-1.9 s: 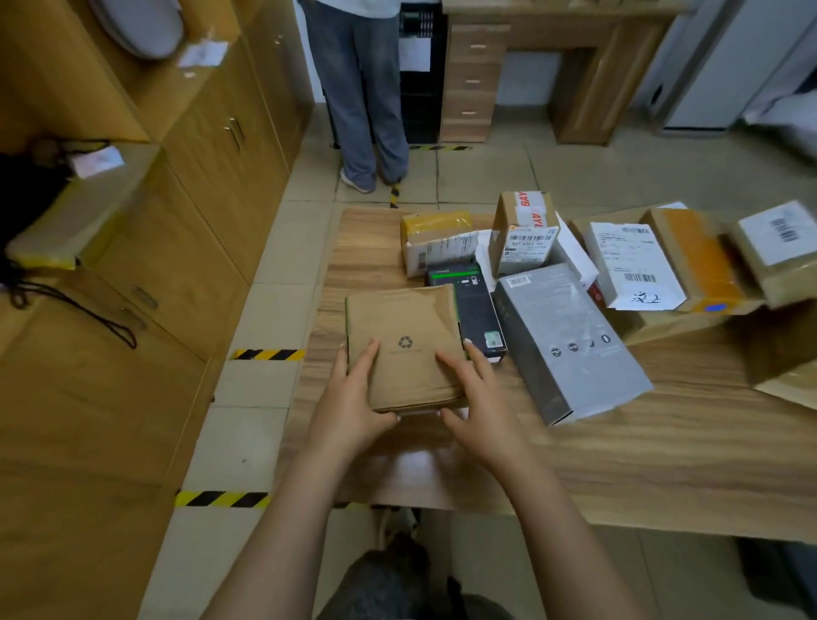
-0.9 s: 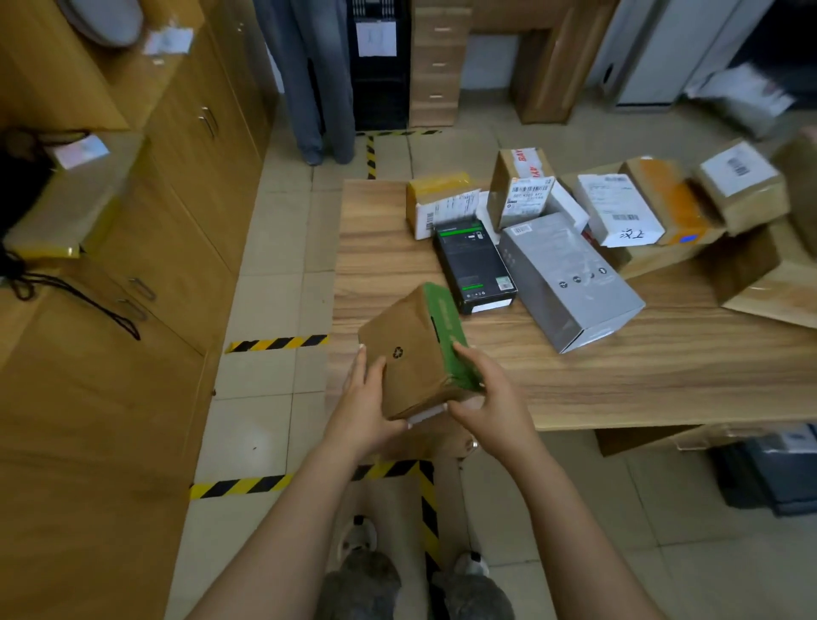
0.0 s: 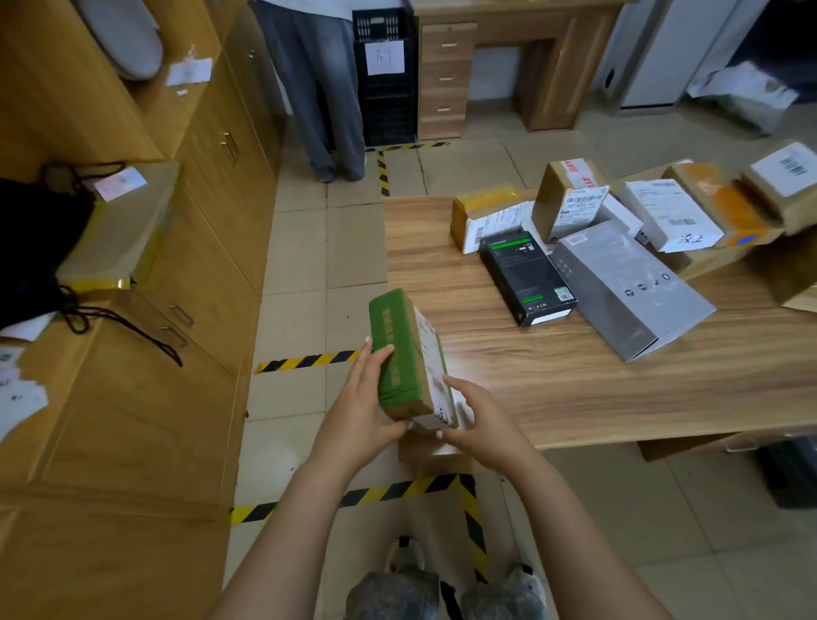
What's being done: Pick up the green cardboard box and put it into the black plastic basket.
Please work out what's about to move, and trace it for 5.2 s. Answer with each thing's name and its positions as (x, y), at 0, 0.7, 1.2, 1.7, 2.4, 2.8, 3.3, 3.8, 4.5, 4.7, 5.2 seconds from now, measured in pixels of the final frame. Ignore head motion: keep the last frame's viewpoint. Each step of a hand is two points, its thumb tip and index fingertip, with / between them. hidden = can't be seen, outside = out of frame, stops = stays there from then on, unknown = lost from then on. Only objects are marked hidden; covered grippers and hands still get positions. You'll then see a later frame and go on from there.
green-edged cardboard box: (410, 359) (417, 345) (510, 226) (714, 46) outside outside outside outside outside outside outside
left hand: (418, 419)/(391, 340) (422, 400)/(366, 313) (497, 308)/(420, 203) (642, 217)/(638, 27) (726, 183)/outside (738, 182)/outside (738, 198)/(786, 5) (771, 224)/outside outside outside outside
right hand: (437, 432)/(445, 373) (447, 411)/(445, 357) (535, 314)/(550, 245) (709, 220)/(790, 95) (808, 187)/outside outside outside outside outside outside outside

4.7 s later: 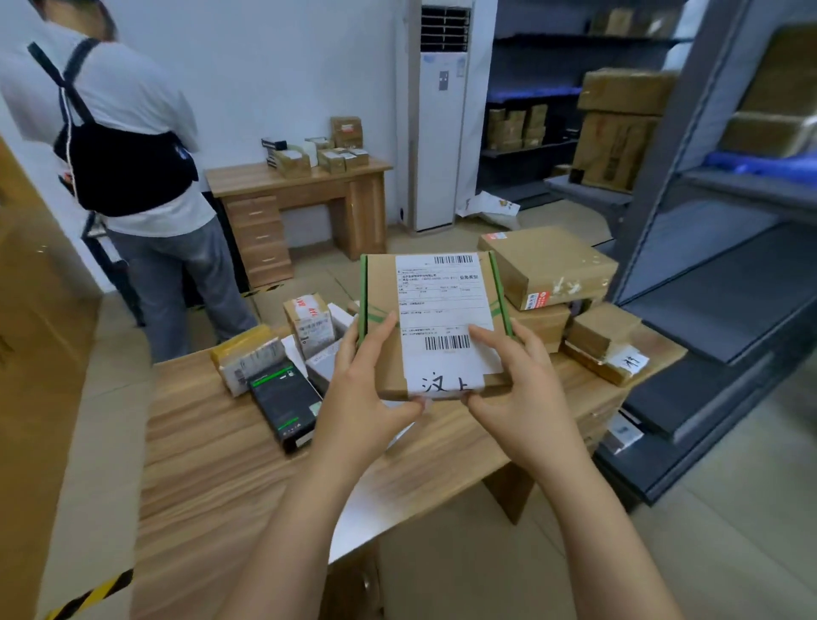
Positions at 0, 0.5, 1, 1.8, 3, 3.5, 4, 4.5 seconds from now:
green-edged cardboard box: (435, 323) (439, 327) (480, 414) hidden hidden hidden hidden hidden
left hand: (426, 397)/(397, 308) (422, 394)/(413, 309) (443, 483)/(461, 378) unknown
right hand: (465, 391)/(467, 321) (453, 395)/(474, 336) (476, 505)/(520, 453) unknown

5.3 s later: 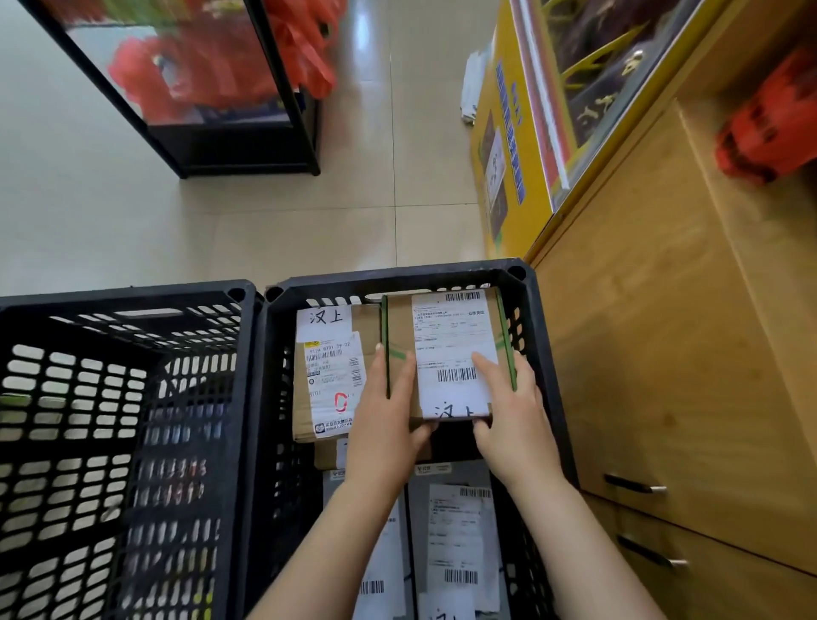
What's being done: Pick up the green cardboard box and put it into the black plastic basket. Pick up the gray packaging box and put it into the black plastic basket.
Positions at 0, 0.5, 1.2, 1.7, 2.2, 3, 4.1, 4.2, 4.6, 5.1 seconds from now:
left hand: (434, 417)/(410, 345) (427, 419)/(413, 359) (420, 445)/(409, 385) outside unknown
right hand: (483, 416)/(478, 348) (486, 410)/(475, 344) (464, 435)/(448, 370) outside unknown

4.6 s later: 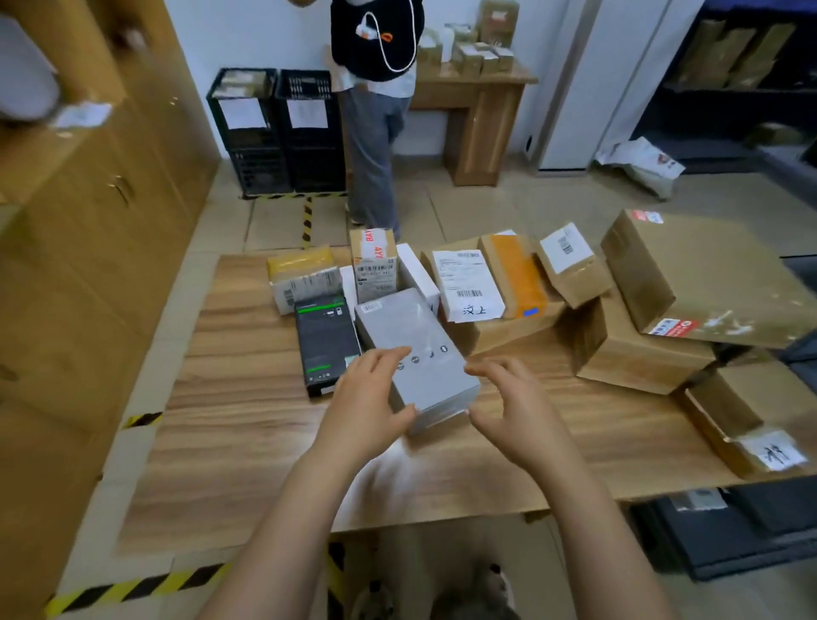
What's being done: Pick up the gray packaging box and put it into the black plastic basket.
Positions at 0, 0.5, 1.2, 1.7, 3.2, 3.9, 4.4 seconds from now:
gray packaging box: (416, 355) (415, 353) (411, 361) (380, 366) (366, 365) (394, 367) (385, 272)
left hand: (417, 403)/(409, 344) (447, 415)/(403, 347) (436, 416)/(397, 369) (402, 431)/(392, 358) (387, 414)/(341, 372) (415, 431)/(380, 376) (401, 344)/(368, 277)
right hand: (468, 412)/(463, 369) (467, 401)/(448, 346) (458, 405)/(443, 348) (418, 432)/(408, 370) (397, 439)/(403, 383) (426, 423)/(422, 356) (408, 343)/(420, 267)

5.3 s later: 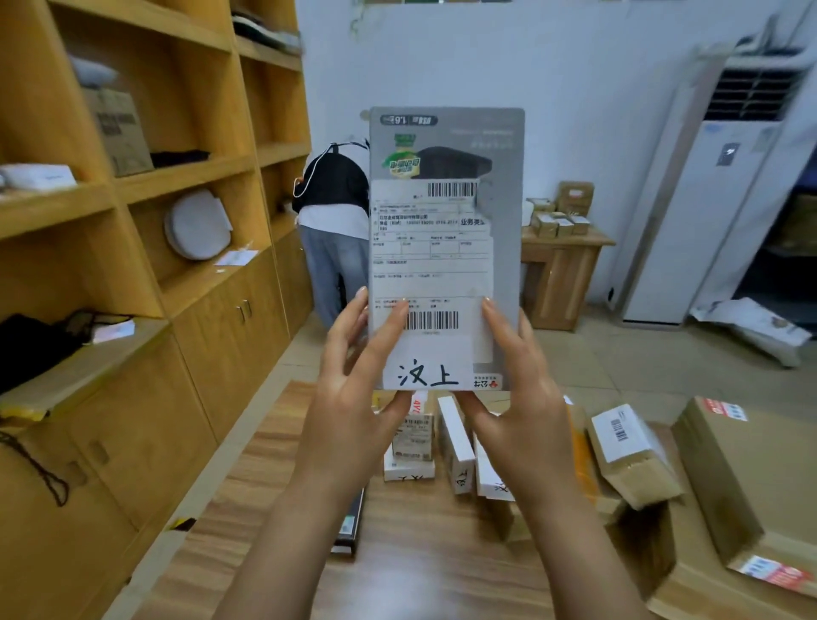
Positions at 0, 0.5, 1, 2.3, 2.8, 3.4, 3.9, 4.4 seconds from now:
gray packaging box: (446, 249) (475, 241) (482, 247) (358, 373) (86, 466) outside hidden hidden
left hand: (407, 392)/(399, 306) (418, 387)/(417, 303) (417, 391)/(422, 313) (356, 470)/(341, 394) (102, 572)/(63, 488) outside unknown
right hand: (456, 391)/(492, 305) (469, 389)/(502, 305) (472, 395)/(503, 314) (387, 462)/(382, 386) (146, 555)/(130, 469) outside unknown

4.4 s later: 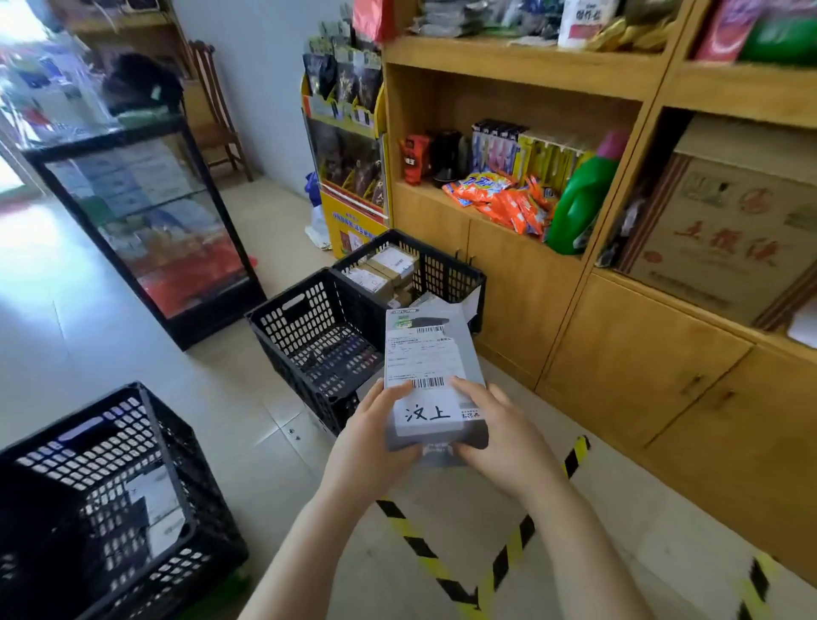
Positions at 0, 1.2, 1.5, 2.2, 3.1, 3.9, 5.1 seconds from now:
gray packaging box: (433, 377) (446, 192) (421, 177) (417, 228) (415, 272) stops
left hand: (420, 443)/(412, 379) (445, 256)/(431, 231) (427, 237)/(414, 217) (432, 280)/(414, 271) (431, 314)/(416, 310) (426, 312)/(416, 311) (422, 240)/(397, 225)
right hand: (452, 435)/(451, 370) (460, 253)/(447, 225) (440, 235)/(428, 212) (440, 276)/(426, 261) (435, 306)/(424, 302) (432, 304)/(421, 303) (417, 226)/(396, 214)

